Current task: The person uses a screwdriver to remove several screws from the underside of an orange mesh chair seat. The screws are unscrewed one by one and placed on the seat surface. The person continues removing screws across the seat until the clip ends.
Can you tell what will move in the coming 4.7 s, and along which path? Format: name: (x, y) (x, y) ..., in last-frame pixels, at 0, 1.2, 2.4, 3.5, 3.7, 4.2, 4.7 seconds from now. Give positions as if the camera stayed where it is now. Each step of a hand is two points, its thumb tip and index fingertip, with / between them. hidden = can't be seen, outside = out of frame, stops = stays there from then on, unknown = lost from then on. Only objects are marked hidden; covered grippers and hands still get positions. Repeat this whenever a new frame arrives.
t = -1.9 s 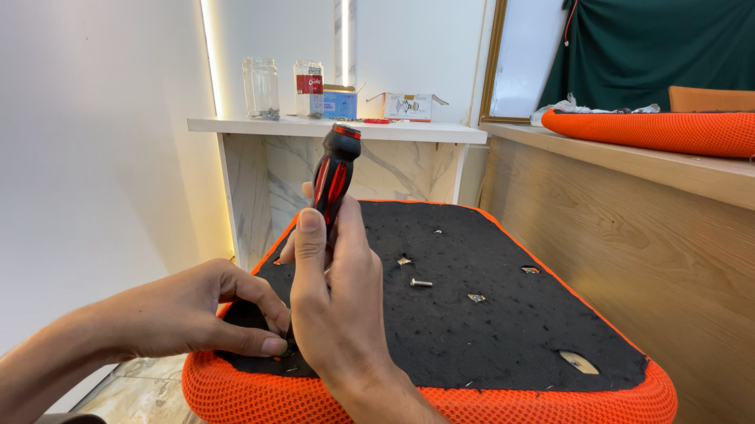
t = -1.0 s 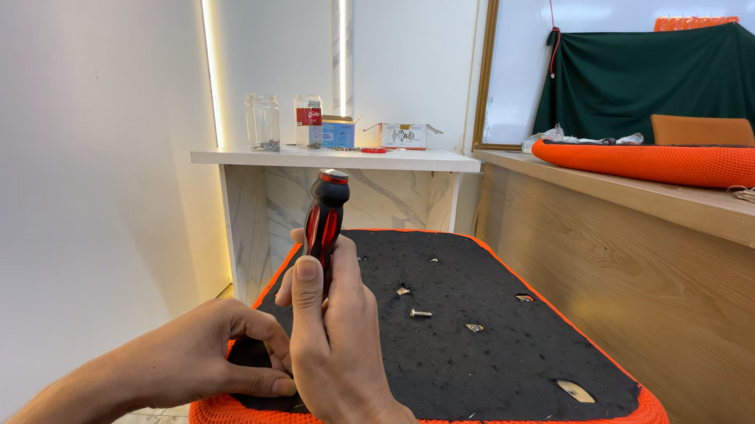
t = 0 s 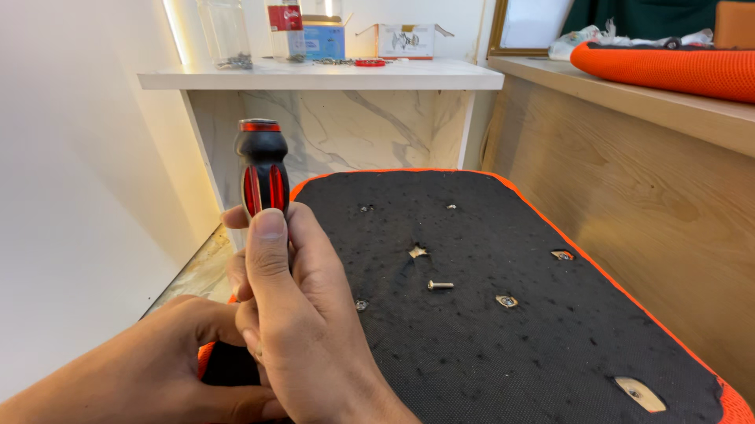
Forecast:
red and black screwdriver: (268, 224) (245, 250) (219, 285) (223, 295) (208, 294) (263, 278) (264, 274)
left hand: (280, 399)/(278, 383) outside/(270, 402) outside/(274, 418) outside/(283, 407) outside/(285, 410) (280, 421)/(274, 407) (272, 412)/(259, 387)
right hand: (268, 216)/(228, 231) (281, 157)/(222, 235) (258, 161)/(191, 258) (251, 154)/(198, 263) (235, 173)/(190, 274) (219, 198)/(206, 241) (228, 197)/(202, 209)

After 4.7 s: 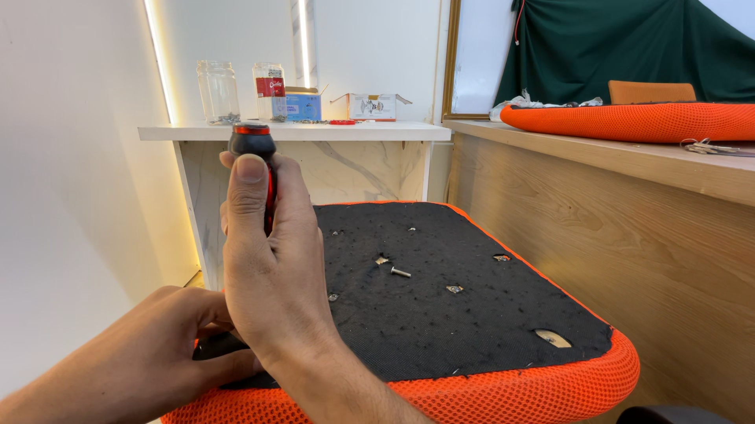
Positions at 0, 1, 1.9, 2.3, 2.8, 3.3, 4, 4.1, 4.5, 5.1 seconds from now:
red and black screwdriver: (268, 224) (265, 224) (230, 233) (388, 234) (499, 272) (509, 274) (520, 292) (518, 295) (494, 257) (487, 220)
orange mesh chair seat with black underside: (402, 286) (402, 286) (402, 286) (398, 288) (388, 286) (379, 289) (369, 293) (366, 295) (372, 278) (376, 272)
left hand: (265, 361)/(253, 347) (267, 360)/(253, 347) (275, 367)/(258, 357) (279, 348)/(243, 303) (267, 347)/(242, 300) (284, 291)/(249, 276) (285, 266)/(279, 252) (307, 269)/(299, 247) (384, 243)/(373, 217) (419, 227)/(414, 216)
right hand: (250, 157)/(222, 180) (252, 152)/(206, 180) (262, 151)/(190, 195) (392, 171)/(381, 201) (472, 248)/(489, 250) (476, 246)/(492, 270) (489, 251)/(497, 282) (492, 253)/(499, 284) (461, 212)/(464, 239) (467, 169)/(458, 190)

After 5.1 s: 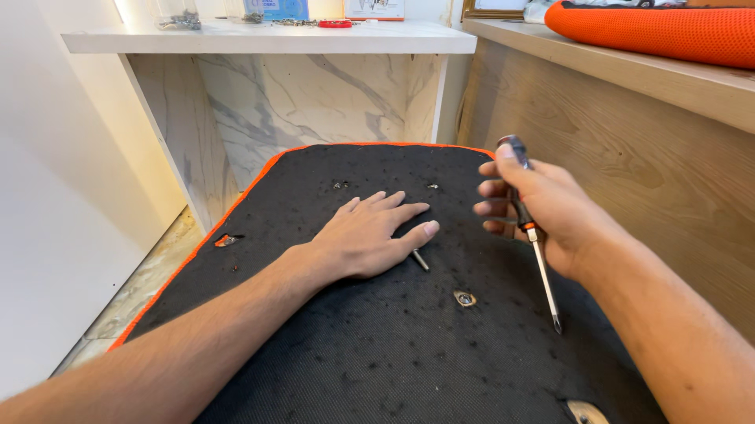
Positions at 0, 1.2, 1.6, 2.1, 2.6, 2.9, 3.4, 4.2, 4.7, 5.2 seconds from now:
red and black screwdriver: (527, 223) (435, 119) (434, 129) (424, 137) (424, 142) (427, 144) (434, 138) (435, 137) (427, 143) (435, 139)
small metal screw: (433, 186) (427, 193) (423, 196) (422, 201) (418, 202) stops
left hand: (431, 231)/(420, 206) (424, 211)/(420, 192) (422, 215)/(418, 196) (421, 221)/(418, 202) stops
right hand: (501, 149)/(484, 177) (442, 56)/(431, 77) (451, 59)/(431, 90) (443, 68)/(420, 103) (441, 92)/(425, 114) (459, 98)/(429, 121) (448, 123)/(428, 140) (444, 133)/(427, 143) (446, 136)/(422, 151) (436, 139)/(425, 146)

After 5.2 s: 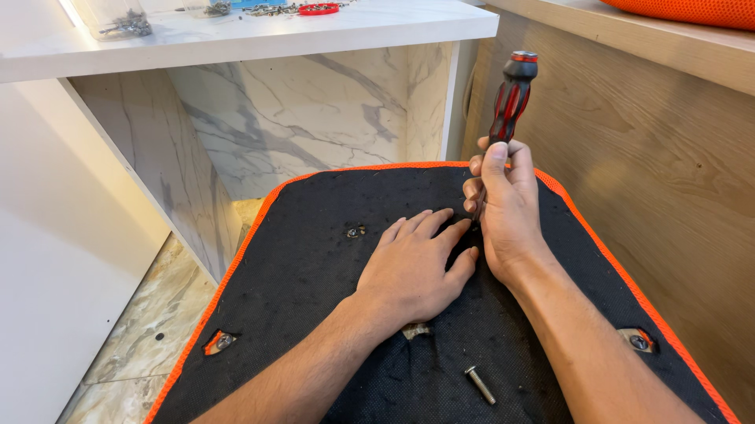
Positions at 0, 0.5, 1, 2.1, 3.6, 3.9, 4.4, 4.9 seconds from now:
right hand: (501, 143)/(481, 147) (508, 138)/(478, 152) (508, 138)/(489, 145) (487, 143)/(474, 148) (520, 139)/(493, 142) (524, 138)/(484, 146) (509, 139)/(484, 149) (512, 136)/(473, 150)

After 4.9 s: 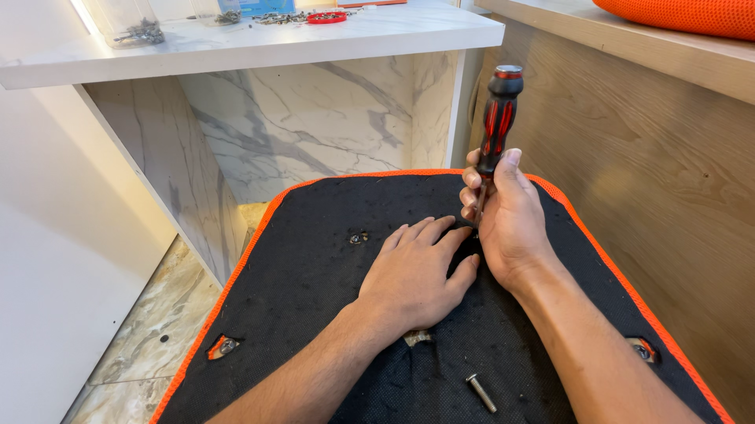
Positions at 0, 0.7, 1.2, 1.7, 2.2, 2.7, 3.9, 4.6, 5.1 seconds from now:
red and black screwdriver: (492, 152) (510, 153) (515, 155) (507, 152) (512, 154) (506, 154) (506, 153) (503, 145) (497, 145)
left hand: (473, 263)/(461, 227) (473, 262)/(461, 227) (473, 262)/(461, 227) (473, 264)/(461, 228) (472, 263)/(460, 227) (473, 263)/(461, 227) (472, 264)/(461, 229) (475, 256)/(467, 225) (489, 236)/(474, 232)
right hand: (514, 144)/(476, 157) (532, 142)/(495, 147) (539, 142)/(507, 153) (537, 143)/(495, 155) (501, 145)/(489, 157) (538, 140)/(489, 149) (536, 143)/(496, 161) (521, 145)/(487, 150) (501, 112)/(493, 119)

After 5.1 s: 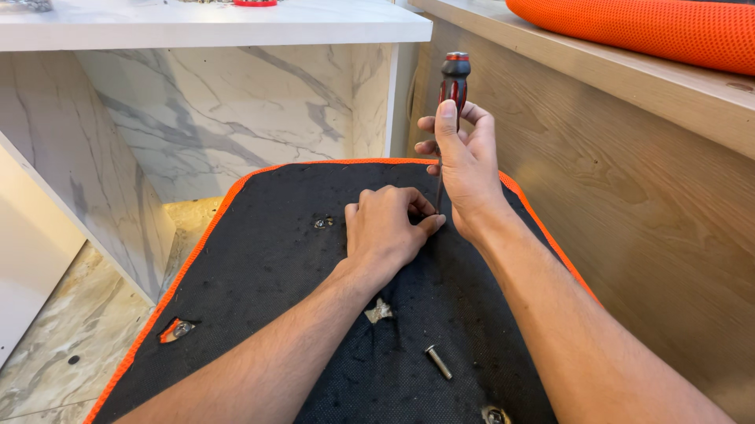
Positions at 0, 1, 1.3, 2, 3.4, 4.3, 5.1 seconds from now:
right hand: (451, 103)/(443, 111) (479, 92)/(437, 119) (477, 96)/(429, 120) (489, 97)/(438, 123) (471, 102)/(436, 123) (482, 104)/(442, 123) (489, 98)/(437, 123)

